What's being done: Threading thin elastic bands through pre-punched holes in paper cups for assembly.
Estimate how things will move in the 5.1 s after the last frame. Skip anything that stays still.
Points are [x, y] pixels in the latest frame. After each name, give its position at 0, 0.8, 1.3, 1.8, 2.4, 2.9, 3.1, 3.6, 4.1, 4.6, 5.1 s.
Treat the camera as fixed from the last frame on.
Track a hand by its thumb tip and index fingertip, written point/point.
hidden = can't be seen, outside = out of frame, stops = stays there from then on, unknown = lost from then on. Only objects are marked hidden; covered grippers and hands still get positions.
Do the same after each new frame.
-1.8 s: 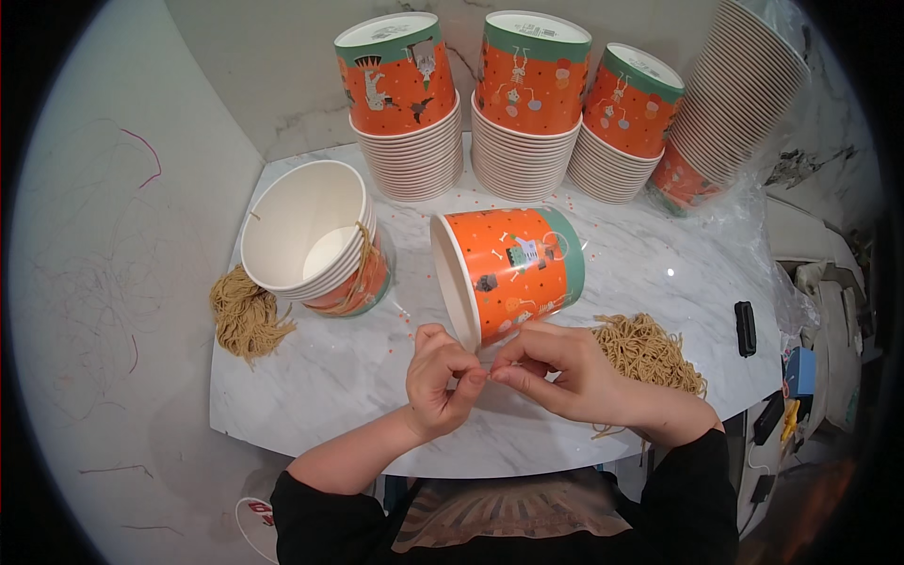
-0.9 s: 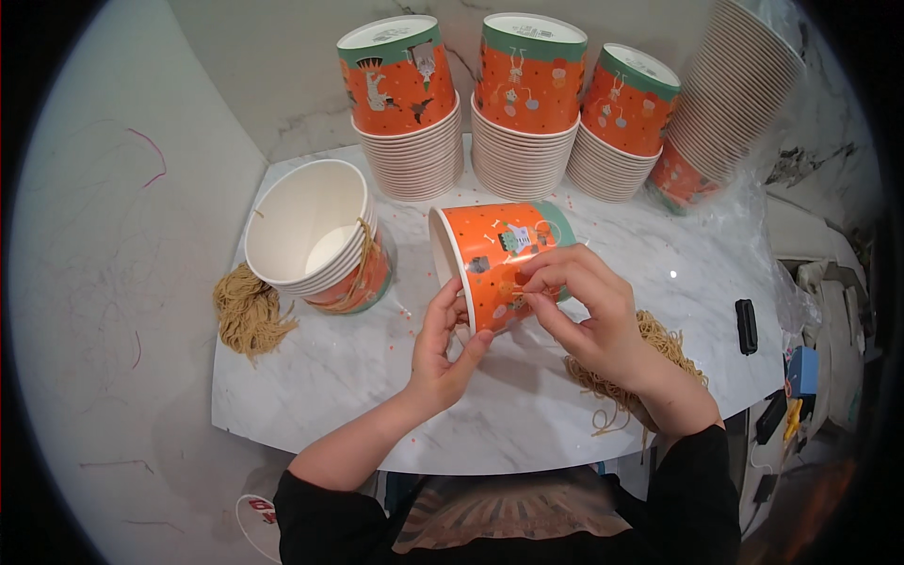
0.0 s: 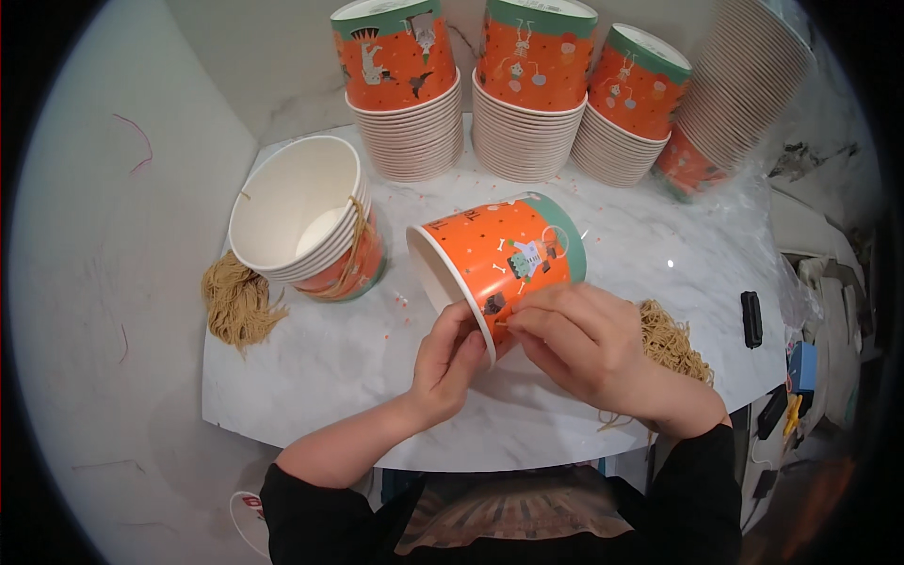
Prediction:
orange printed paper cup: [496, 271] [469, 274] [472, 271] [524, 293] [656, 470] [637, 466] [646, 475] [671, 470] [620, 435] [615, 427] [594, 418]
thin tan elastic band: [506, 323] [499, 332] [497, 336] [520, 316] [542, 340] [518, 359] [515, 389] [442, 288] [527, 327] [507, 315] [499, 304]
left hand: [476, 340]/[487, 300] [479, 343]/[484, 321] [481, 351]/[492, 315] [474, 359]/[471, 355] [521, 326]/[514, 318] [523, 327]/[546, 287] [533, 362]/[585, 309] [391, 197]/[405, 212] [508, 331]/[556, 263] [483, 322]/[474, 309] [475, 317]/[465, 302]
right hand: [525, 341]/[525, 316] [528, 355]/[514, 328] [525, 356]/[514, 336] [543, 327]/[537, 313] [565, 379]/[554, 337] [549, 371]/[536, 356] [549, 397]/[537, 390] [557, 390]/[547, 378] [552, 349]/[545, 338] [555, 333]/[550, 323] [526, 286]/[519, 276]

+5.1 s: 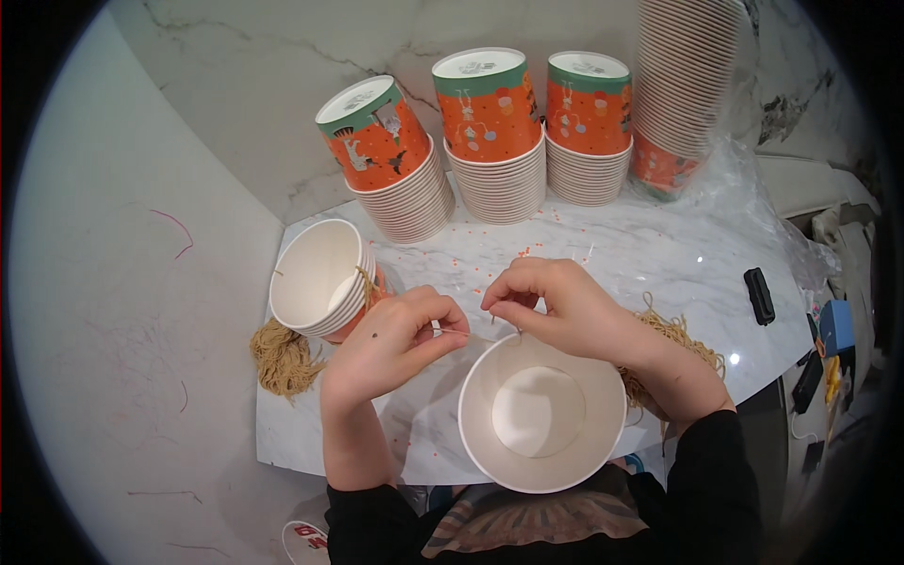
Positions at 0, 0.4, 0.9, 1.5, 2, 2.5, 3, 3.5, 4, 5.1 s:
orange printed paper cup: [542, 410] [541, 412] [540, 413] [541, 412] [537, 412] [536, 412] [529, 381] [533, 385] [532, 385] [531, 376]
thin tan elastic band: [480, 332] [488, 317] [487, 327] [495, 330] [495, 309] [497, 315] [503, 287] [505, 278] stops
left hand: [462, 345]/[454, 335] [484, 327]/[474, 324] [484, 332]/[481, 310] [486, 325]/[492, 323] [490, 310]/[487, 309] [490, 311]/[488, 307] [498, 282]/[493, 274] [497, 273]/[491, 263] [497, 274]/[495, 265] [491, 282]/[485, 278]
right hand: [498, 313]/[493, 306] [496, 321]/[492, 304] [504, 326]/[495, 303] [506, 328]/[508, 311] [496, 331]/[509, 317] [505, 321]/[512, 312] [511, 295]/[516, 287] [514, 273]/[512, 269] [513, 274]/[515, 268] [514, 280]/[511, 277]

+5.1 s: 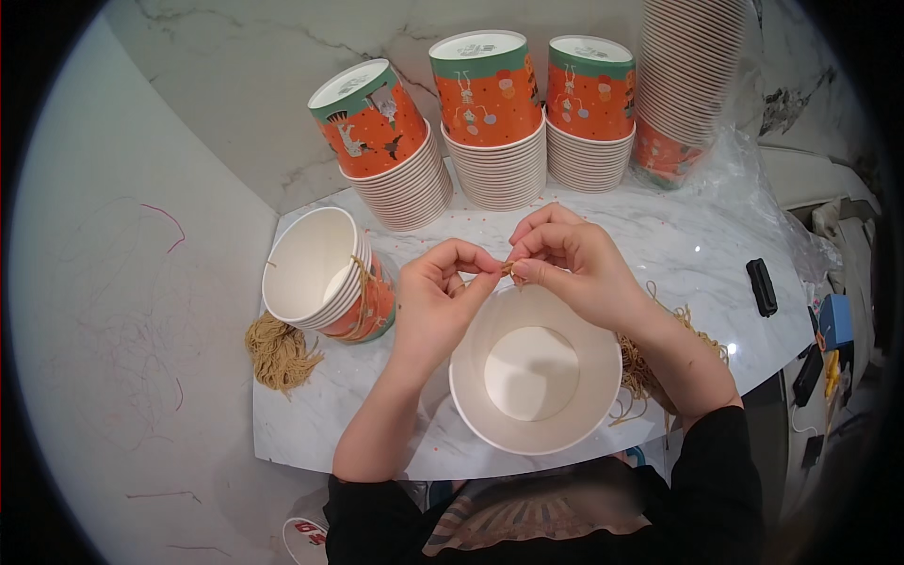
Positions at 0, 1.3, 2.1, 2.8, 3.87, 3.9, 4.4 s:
orange printed paper cup: [535, 369] [529, 375] [528, 385] [532, 387] [531, 378] stops
thin tan elastic band: [507, 268] [501, 285] [488, 292] [503, 292] [511, 278] stops
left hand: [493, 271]/[488, 266] [490, 277]/[493, 282] [468, 287]/[465, 285] [490, 280]/[485, 269] [490, 259]/[486, 254] [489, 259]/[486, 254] [484, 259]/[481, 234]
right hand: [518, 269]/[515, 265] [515, 282]/[508, 264] [515, 312]/[518, 302] [529, 317]/[528, 308] [503, 262]/[500, 264] stops

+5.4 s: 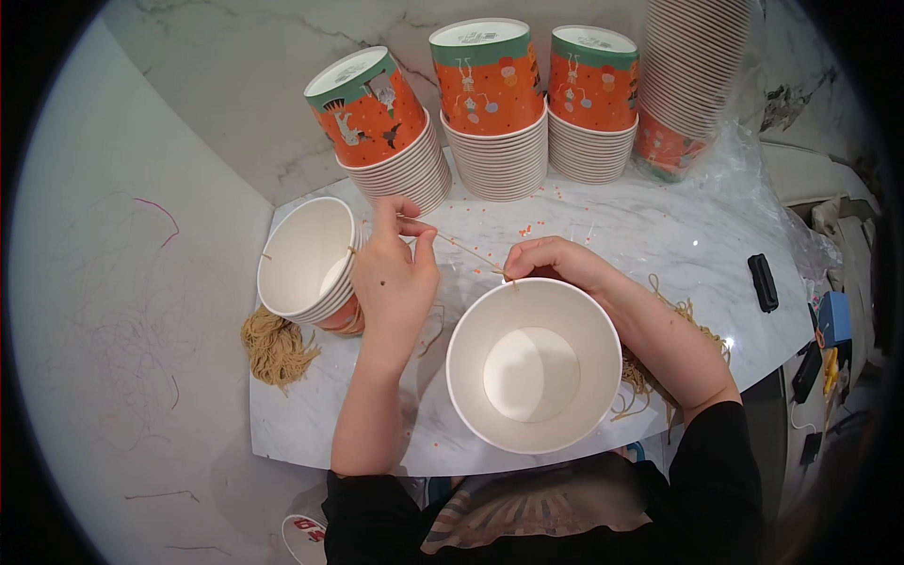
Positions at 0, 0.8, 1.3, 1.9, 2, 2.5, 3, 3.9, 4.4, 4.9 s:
orange printed paper cup: [533, 366] [531, 369] [496, 387] [538, 410] [530, 415] [499, 418] [501, 418] [506, 399] [510, 390] [471, 358]
thin tan elastic band: [463, 249] [470, 263] [442, 295] [491, 276] [488, 268] [482, 271] [482, 275] [499, 305] [529, 250] [563, 211]
left hand: [428, 235]/[412, 213] [429, 252]/[420, 222] [433, 251]/[419, 223] [479, 238]/[458, 219] [473, 235]/[451, 217] [467, 233]/[443, 215] [466, 236]/[442, 217] [469, 271]/[457, 250] [473, 320]/[473, 300] [422, 301]/[428, 277]
right hand: [511, 272]/[511, 272] [512, 280]/[510, 283] [499, 269]/[496, 291] [490, 320]/[486, 332] [491, 321]/[488, 331] [496, 318]/[493, 328] [497, 322]/[500, 333] [494, 284]/[490, 300] [561, 200]/[555, 213] [704, 122]/[698, 121]

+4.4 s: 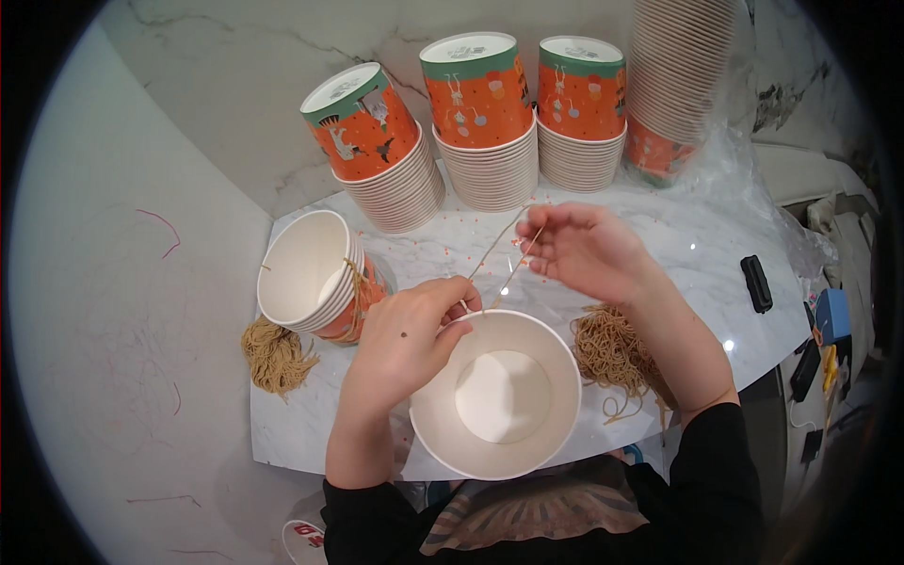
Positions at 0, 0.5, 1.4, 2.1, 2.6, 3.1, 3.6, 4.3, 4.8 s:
orange printed paper cup: [497, 394] [460, 364] [439, 307] [439, 307] [439, 307] [439, 307] [439, 307] [500, 288] [485, 292]
thin tan elastic band: [517, 258] [553, 219] [516, 297] [510, 299] [504, 309] [503, 313] [540, 276] [516, 295] [499, 282]
left hand: [464, 328]/[464, 309] [415, 310]/[420, 286] [477, 308]/[477, 263] [483, 307]/[493, 302] [487, 309]/[493, 316] [485, 311]/[491, 321] [514, 378]/[498, 335] [491, 304]/[487, 263] [491, 300]/[482, 255]
right hand: [548, 209]/[542, 221] [691, 126]/[684, 125] [537, 292]/[543, 292] [525, 298]/[528, 288] [519, 316]/[521, 301] [520, 321]/[511, 306] [548, 289]/[544, 273] [544, 303]/[542, 287] [537, 315]/[526, 296]

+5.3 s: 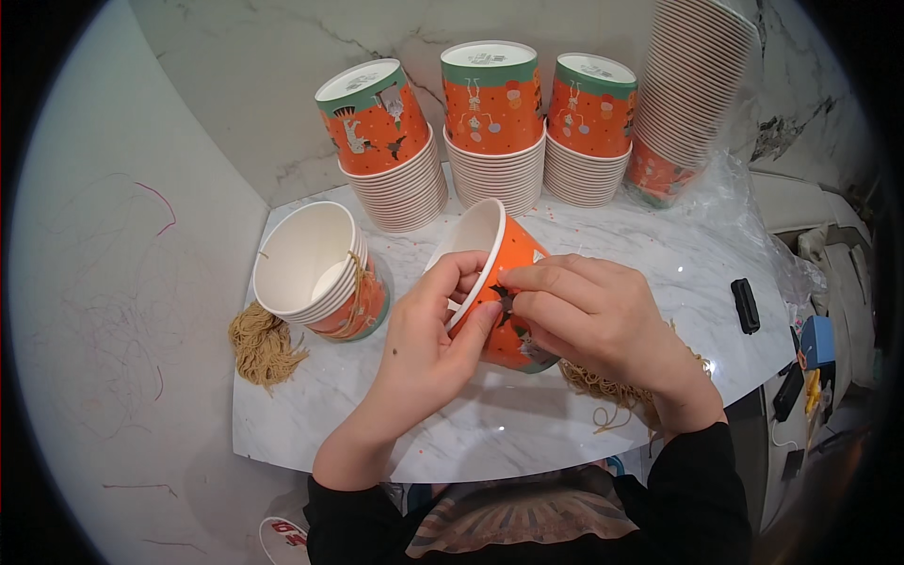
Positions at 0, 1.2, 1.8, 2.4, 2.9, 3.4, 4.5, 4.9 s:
orange printed paper cup: [496, 288] [500, 285] [498, 315] [480, 320] [518, 340] [517, 398] [541, 399] [535, 394]
thin tan elastic band: [507, 290] [523, 285] [515, 286] [510, 295] [530, 287] [515, 308] [503, 304] [497, 297]
left hand: [494, 308]/[494, 264] [511, 304]/[501, 295] [496, 287]/[488, 268] [499, 296]/[486, 273] [488, 295]/[502, 293] [496, 298]/[500, 285] [492, 298]/[508, 287] [492, 310]/[495, 274]
right hand: [540, 325]/[536, 305] [536, 286]/[541, 272] [531, 297]/[531, 281] [531, 303]/[529, 288] [547, 292]/[546, 281] [536, 313]/[528, 305] [528, 320]/[521, 312] [524, 325]/[515, 315]

